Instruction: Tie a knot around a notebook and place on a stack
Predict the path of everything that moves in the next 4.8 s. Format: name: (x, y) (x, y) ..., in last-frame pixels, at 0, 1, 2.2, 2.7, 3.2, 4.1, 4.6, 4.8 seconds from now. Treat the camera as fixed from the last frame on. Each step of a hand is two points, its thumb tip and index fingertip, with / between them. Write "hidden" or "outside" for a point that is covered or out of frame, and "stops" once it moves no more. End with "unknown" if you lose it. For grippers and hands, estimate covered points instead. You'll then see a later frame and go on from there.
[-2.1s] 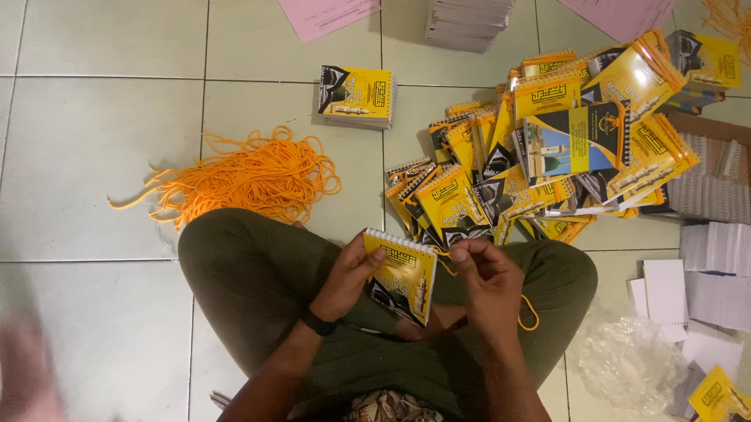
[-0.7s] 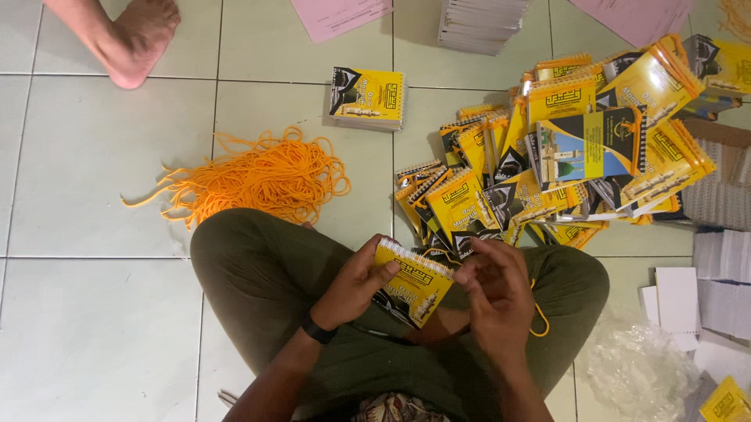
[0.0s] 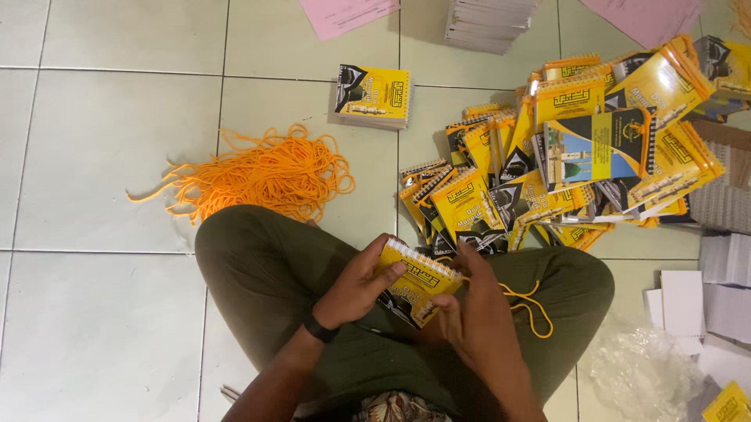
yellow spiral notebook: (418, 284) (411, 279) (400, 264) (408, 212) (398, 216) stops
orange cord: (528, 305) (524, 300) (529, 301) (460, 258) (498, 259) (426, 265) stops
left hand: (401, 263)/(410, 251) (400, 262)/(408, 250) (361, 218)/(374, 220) (298, 167)/(303, 161) (273, 161)/(277, 159) (423, 260)/(433, 264) (425, 257)/(425, 245) (418, 249)/(415, 232)
right hand: (437, 294)/(464, 246) (424, 297)/(458, 240) (430, 249)/(432, 218) (435, 229)/(435, 193) (641, 343)/(608, 356) (440, 270)/(433, 263) (436, 278)/(431, 273) (439, 286)/(436, 284)

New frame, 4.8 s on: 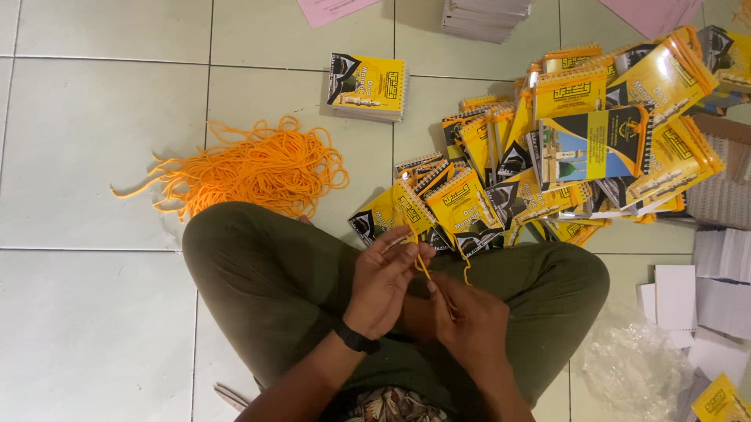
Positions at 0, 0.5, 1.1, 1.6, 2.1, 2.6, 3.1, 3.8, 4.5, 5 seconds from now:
left hand: (413, 249)/(411, 231) (393, 227)/(382, 207) (388, 222)/(377, 198) (423, 274)/(428, 235) (414, 258)/(411, 252) (423, 264)/(431, 267) (419, 273)/(429, 281) (411, 265)/(416, 265) (409, 247)/(418, 240) (402, 258)/(414, 260)
right hand: (434, 287)/(432, 285) (451, 305)/(433, 279) (458, 312)/(438, 282) (434, 276)/(427, 256) (444, 258)/(440, 257) (440, 285)/(435, 287) (432, 297)/(428, 294) (429, 264)/(427, 264) (429, 250)/(423, 249) (423, 258)/(416, 258)

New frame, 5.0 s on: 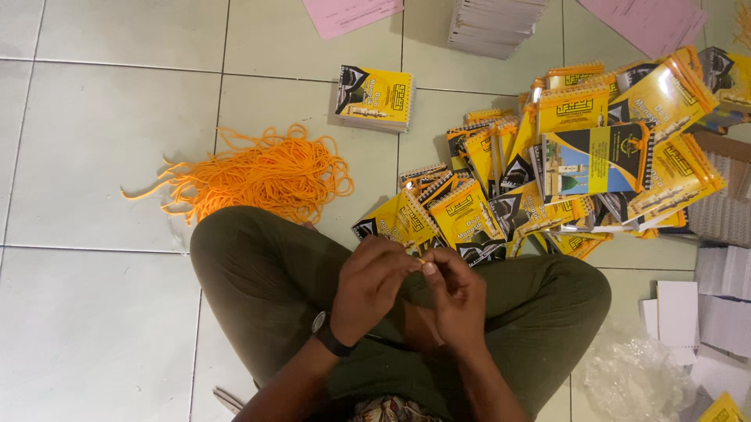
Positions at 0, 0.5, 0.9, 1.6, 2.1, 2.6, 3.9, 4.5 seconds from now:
yellow spiral notebook: (395, 224) (395, 224) (395, 224) (395, 224) (395, 224) (398, 226) (407, 283) (440, 349)
orange cord: (420, 260) (420, 258) (422, 255) (420, 266) (438, 295) (615, 295) (509, 260) (428, 264)
left hand: (408, 264)/(419, 266) (415, 256)/(410, 252) (411, 257)/(418, 245) (419, 280)/(426, 257) (420, 313)/(413, 310) (411, 200)/(397, 183) (414, 234)/(417, 242) (458, 313)/(452, 300)
right hand: (428, 264)/(421, 264) (428, 267)/(426, 259) (425, 257)/(423, 256) (428, 268)/(430, 286) (442, 297)/(447, 311) outside (632, 272)/(614, 271) (431, 264)/(429, 260)

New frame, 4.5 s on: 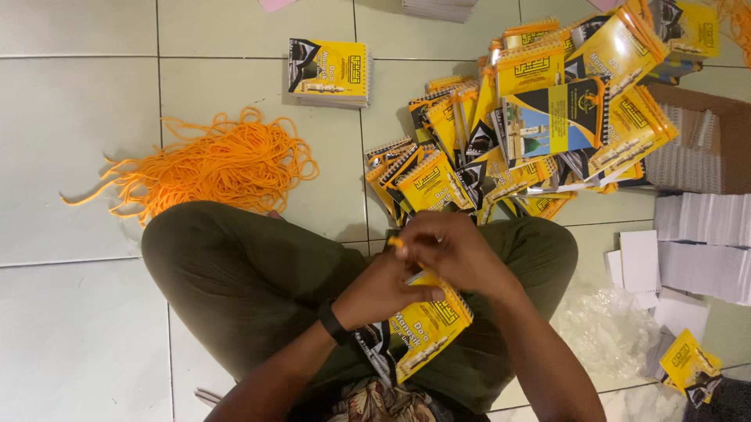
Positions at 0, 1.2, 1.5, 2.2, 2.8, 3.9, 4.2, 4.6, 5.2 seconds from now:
yellow spiral notebook: (417, 328) (434, 305) (435, 307) (436, 308) (435, 311) (455, 192) stops
orange cord: (399, 244) (443, 272) (440, 270) (440, 276) (445, 275) (446, 161) stops
orange cord: hidden hidden hidden hidden hidden hidden hidden (347, 211) (460, 282)
left hand: (433, 289)/(426, 277) (431, 275)/(436, 251) (427, 272)/(433, 255) (437, 281)/(443, 262) (439, 285)/(446, 266) (312, 184)/(315, 179) (289, 180)/(295, 184) (400, 257)/(402, 244) (347, 303)/(342, 310)
right hand: (401, 244)/(399, 240) (444, 270)/(442, 265) (446, 270)/(441, 264) (443, 280)/(444, 272) (454, 278)/(451, 278) (461, 203)/(490, 174) (466, 196)/(490, 181) (411, 228)/(396, 245) (611, 240)/(608, 227)

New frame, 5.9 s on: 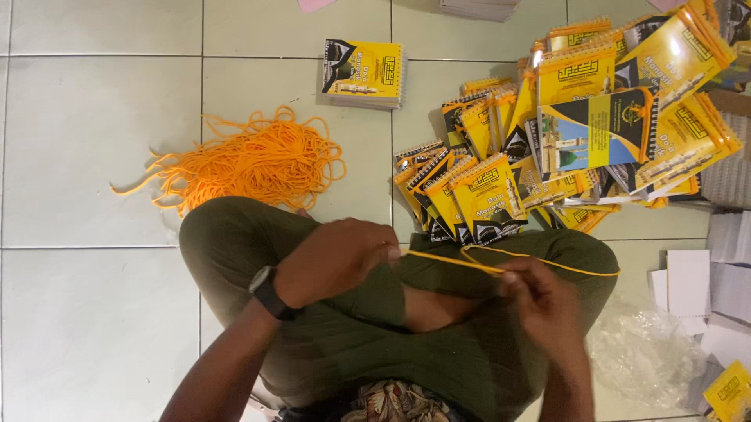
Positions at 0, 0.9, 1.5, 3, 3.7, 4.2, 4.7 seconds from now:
orange cord: (469, 263) (511, 247) (513, 252) (538, 268) (527, 262) stops
yellow spiral notebook: (363, 68) (370, 71) (396, 119) (410, 236) (411, 238) (417, 244) (413, 245)
left hand: (393, 253)/(390, 259) (372, 108)/(385, 39) (397, 170)/(375, 81) (434, 270)/(377, 194) (434, 272)/(372, 196) (433, 266)/(381, 207) (429, 272)/(382, 212)
right hand: (502, 276)/(494, 272) (489, 257)/(483, 253) (495, 235)/(494, 233) (460, 257)/(466, 252) (452, 264)/(467, 231) (426, 272)/(465, 214) (406, 277)/(454, 215)

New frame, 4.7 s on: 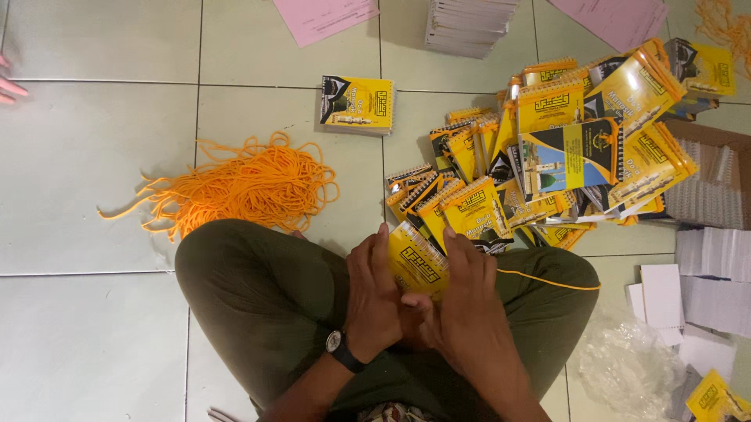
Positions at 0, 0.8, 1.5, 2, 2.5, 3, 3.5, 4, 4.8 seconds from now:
orange cord: (522, 274) (517, 271) (517, 272) (513, 271) (515, 272) (520, 275) (528, 277) (514, 273) (366, 195)
yellow spiral notebook: (414, 260) (414, 265) (412, 276) (410, 271) (414, 269) (407, 267) (410, 270) (416, 278) (411, 253)
left hand: (426, 288)/(381, 231) (408, 281)/(392, 240) (420, 296)/(377, 240) (421, 295)/(375, 234) (436, 294)/(375, 234) (424, 292)/(368, 231) (423, 298)/(371, 230) (421, 307)/(397, 236) (312, 161)/(324, 154)
right hand: (405, 292)/(449, 232) (407, 284)/(429, 235) (452, 303)/(452, 249) (462, 294)/(461, 289) (430, 295)/(453, 253) (461, 295)/(482, 252) (465, 289)/(480, 254) (441, 282)/(446, 249) (479, 256)/(487, 228)

